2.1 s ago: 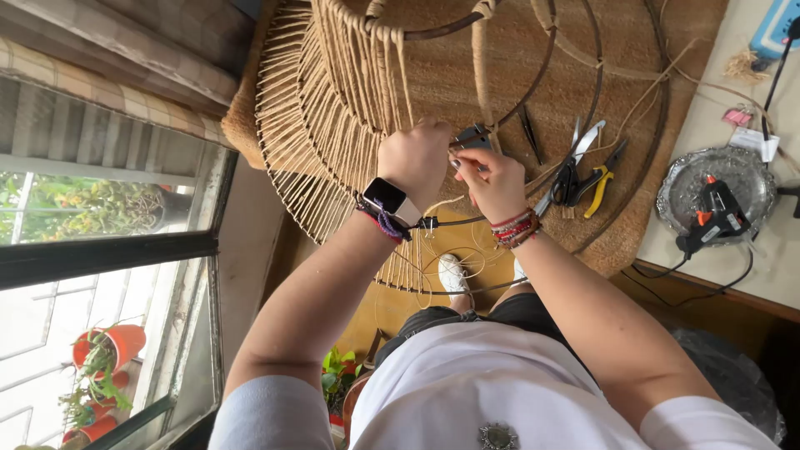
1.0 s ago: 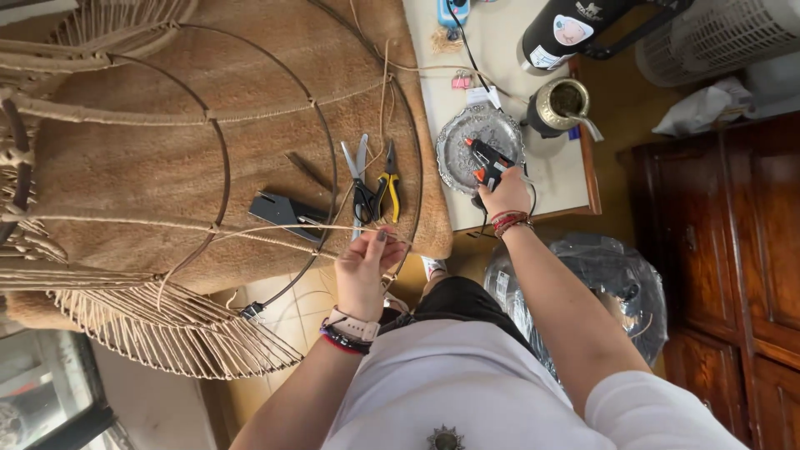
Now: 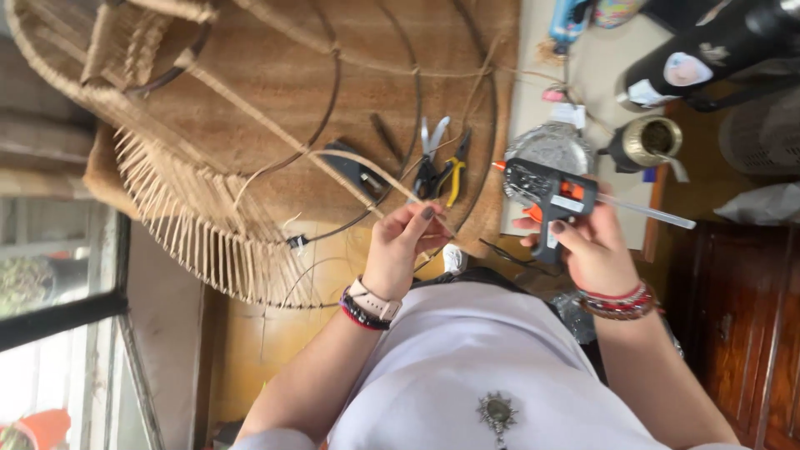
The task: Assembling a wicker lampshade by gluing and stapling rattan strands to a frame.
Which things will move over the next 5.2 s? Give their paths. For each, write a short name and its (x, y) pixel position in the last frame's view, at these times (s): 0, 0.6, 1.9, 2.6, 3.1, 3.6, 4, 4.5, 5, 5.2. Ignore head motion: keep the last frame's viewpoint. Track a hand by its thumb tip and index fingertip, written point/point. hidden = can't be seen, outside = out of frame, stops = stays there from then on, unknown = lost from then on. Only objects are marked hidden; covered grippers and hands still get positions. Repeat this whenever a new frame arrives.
black and orange hot glue gun: (552, 196) (507, 225) (491, 236) (507, 225) (520, 230) (510, 241) (506, 242) stops
loose tan twine strand: (331, 153) (306, 159) (308, 162) (314, 159) (321, 160) (314, 162) stops
left hand: (430, 209)/(439, 212) (399, 212)/(411, 225) (407, 213)/(423, 212) (407, 212)/(424, 213) (417, 218)/(431, 219) (415, 217)/(430, 220) (412, 220)/(428, 219) stops
right hand: (552, 225)/(573, 188) (512, 248)/(540, 219) (499, 250)/(525, 233) (532, 247)/(521, 215) (522, 254)/(550, 220) (513, 263)/(495, 252) (511, 256)/(501, 261) (501, 259)/(501, 274) (504, 255)/(505, 264) (503, 254)/(504, 264)

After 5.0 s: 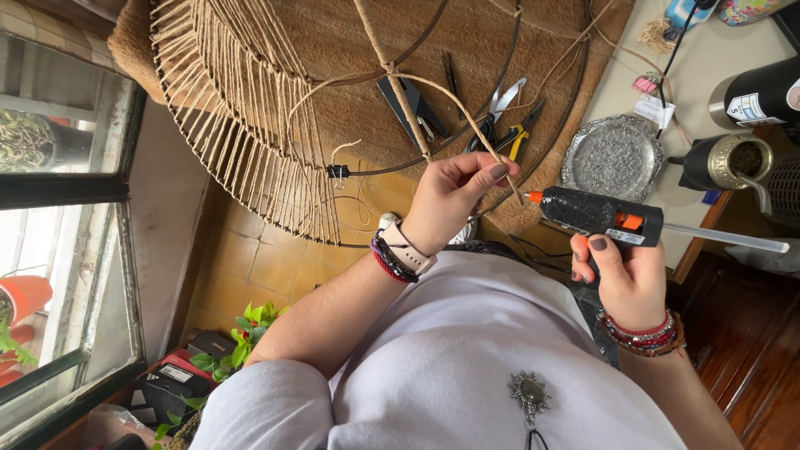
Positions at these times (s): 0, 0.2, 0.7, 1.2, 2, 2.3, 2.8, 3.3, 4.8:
black and orange hot glue gun: (599, 219) (598, 218) (597, 221) (598, 223) (605, 177) (602, 185) stops
loose tan twine strand: (408, 76) (407, 76) (411, 76) (411, 76) (438, 79) (417, 69) (388, 68) (385, 71) (377, 66)
left hand: (501, 169)/(516, 169) (503, 168)/(516, 168) (503, 166)/(517, 168) (504, 163)/(519, 167) (503, 163)/(511, 167) (482, 176)/(490, 185) (418, 206)/(420, 208) (349, 139)/(355, 138) (337, 183)/(336, 167)
right hand: (594, 233)/(583, 243) (593, 232)/(582, 242) (593, 235)/(583, 242) (593, 237)/(589, 253) (617, 178)/(592, 180) (579, 205)/(612, 194) (431, 190)/(427, 190) (388, 195)/(385, 202) (368, 144)/(365, 146)

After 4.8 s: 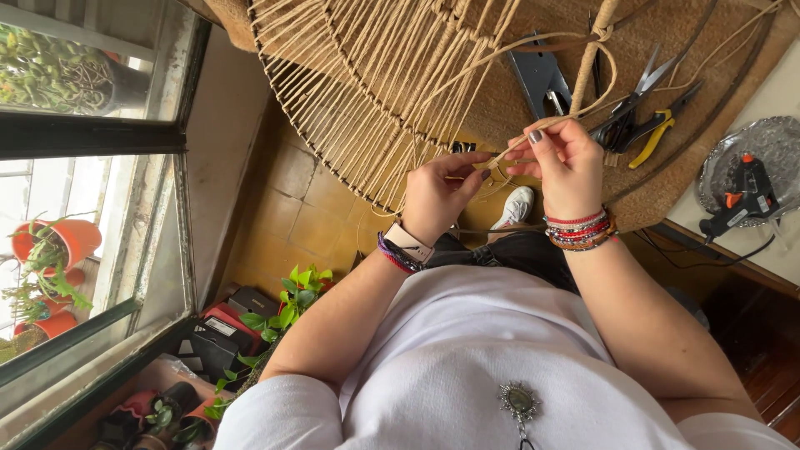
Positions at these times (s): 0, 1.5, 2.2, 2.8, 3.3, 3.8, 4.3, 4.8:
loose tan twine strand: (575, 36) (580, 36) (570, 38) (584, 42) (586, 41) (586, 43) (590, 54) (585, 70)
left hand: (487, 172)/(488, 153) (489, 173)/(494, 163) (504, 180)/(507, 171) (492, 176)/(495, 170) (494, 184)/(499, 169) (500, 174)/(501, 171) (505, 171)/(508, 168) (512, 172)/(516, 173)
right hand: (535, 130)/(527, 131) (543, 136)/(534, 137) (522, 177)/(522, 170) (512, 175)/(516, 169) (513, 172)/(515, 168) (512, 172)/(513, 168) (614, 161)/(611, 165) (637, 134)/(650, 145)

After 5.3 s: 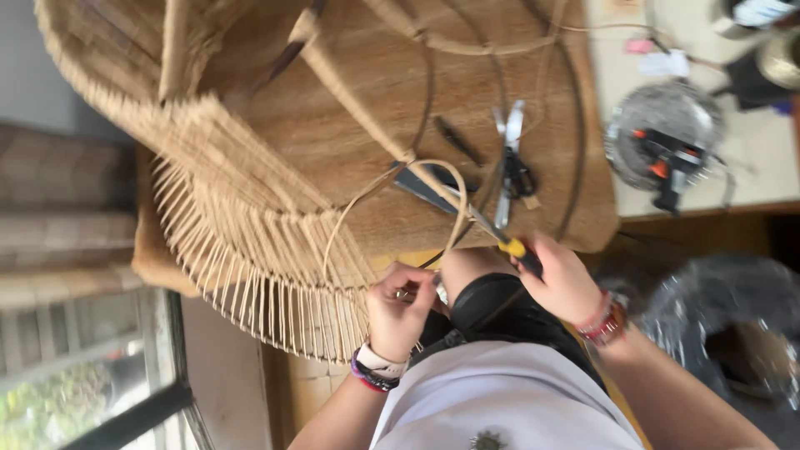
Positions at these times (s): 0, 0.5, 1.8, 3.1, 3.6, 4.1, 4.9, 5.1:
loose tan twine strand: (425, 161) (399, 173) (403, 151) (396, 156) (396, 160) (398, 156) (404, 176) (412, 173)
yellow and black pliers: (512, 247) (497, 272) (498, 270) (497, 267) (499, 261) (488, 266) (481, 271) (482, 279)
left hand: (436, 278)/(436, 280) (440, 294)/(440, 298) (450, 291)/(442, 287) (443, 304)/(438, 303) (431, 327)/(431, 321) (442, 302)/(442, 295) (440, 296)/(436, 299) (442, 295)/(439, 298)
right hand: (519, 267)/(514, 245) (517, 285)/(494, 256) (518, 281)/(501, 260) (510, 277)/(494, 256) (511, 267)/(493, 251) (501, 278)/(485, 254) (494, 282)/(478, 256) (496, 289)/(475, 258)

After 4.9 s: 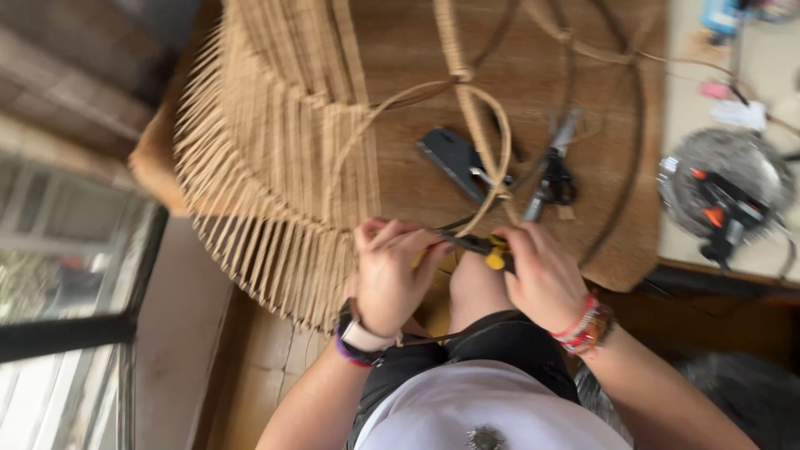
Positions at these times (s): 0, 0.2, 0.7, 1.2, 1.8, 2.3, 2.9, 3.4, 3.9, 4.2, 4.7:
yellow and black pliers: (492, 252) (493, 256) (598, 154) stops
dark gray plier stapler: (458, 162) (458, 162) (458, 162) (454, 159) (610, 234) (476, 257) (473, 260) (473, 260) (480, 260) (475, 257) (490, 270)
left hand: (445, 242)/(439, 246) (448, 243)/(442, 247) (446, 238)/(448, 238) (448, 240)/(450, 240) (438, 246)/(443, 245) (429, 241)/(432, 240) (425, 241)/(426, 241) (428, 240)/(432, 240) (429, 240)/(431, 241) (432, 238)/(436, 240) (436, 241)/(445, 230)
right hand: (503, 273)/(494, 234) (505, 277)/(492, 229) (567, 185)/(588, 160) (480, 213)/(487, 168) (591, 283)/(575, 263) (468, 273)/(477, 253) (464, 273)/(476, 248) (463, 269)/(474, 248) (470, 269)/(487, 252) (464, 270)/(478, 241) (488, 304)/(486, 281)

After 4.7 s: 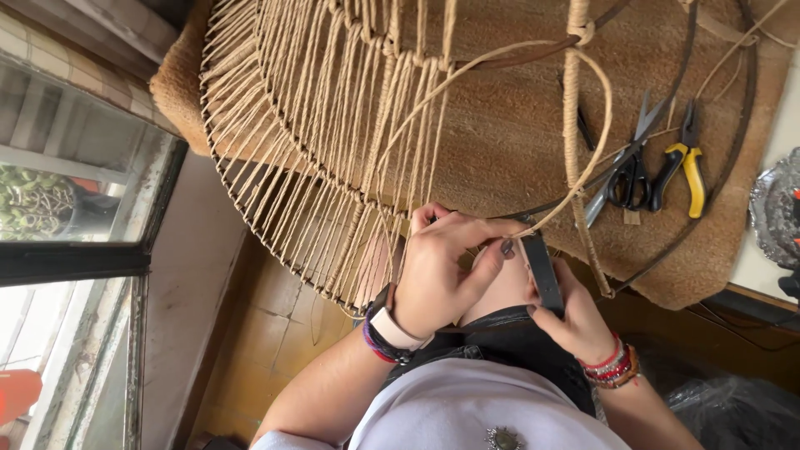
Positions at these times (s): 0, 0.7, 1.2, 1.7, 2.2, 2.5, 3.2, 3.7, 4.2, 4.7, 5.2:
yellow and black pliers: (684, 156) (684, 156) (678, 154) (725, 220) (567, 274) (564, 268) (643, 279) (690, 139) (685, 164) stops
dark gray plier stapler: (540, 271) (501, 134) (507, 145) stops
slim black thread snips: (581, 120) (581, 120) (581, 120) (581, 120) (581, 120) (581, 120) (581, 120) (581, 120) (620, 181) (599, 288) (571, 290)
left hand: (505, 243)/(518, 232) (520, 246)/(524, 237) (524, 241)/(521, 247) (512, 248)/(519, 244) (508, 251)/(517, 245) (507, 252)/(516, 246) (513, 253)/(518, 249) (522, 243)/(521, 241) (517, 247)/(530, 227) stops
right hand: (528, 304)/(529, 280) (488, 177)/(533, 134) (657, 179)/(697, 163) (702, 247)/(694, 225) (570, 293)/(572, 253) (573, 279)/(575, 249) (637, 297)/(645, 265) (618, 155)/(637, 139) (632, 218)/(640, 196) (596, 299)/(600, 265) (576, 301)/(579, 277)

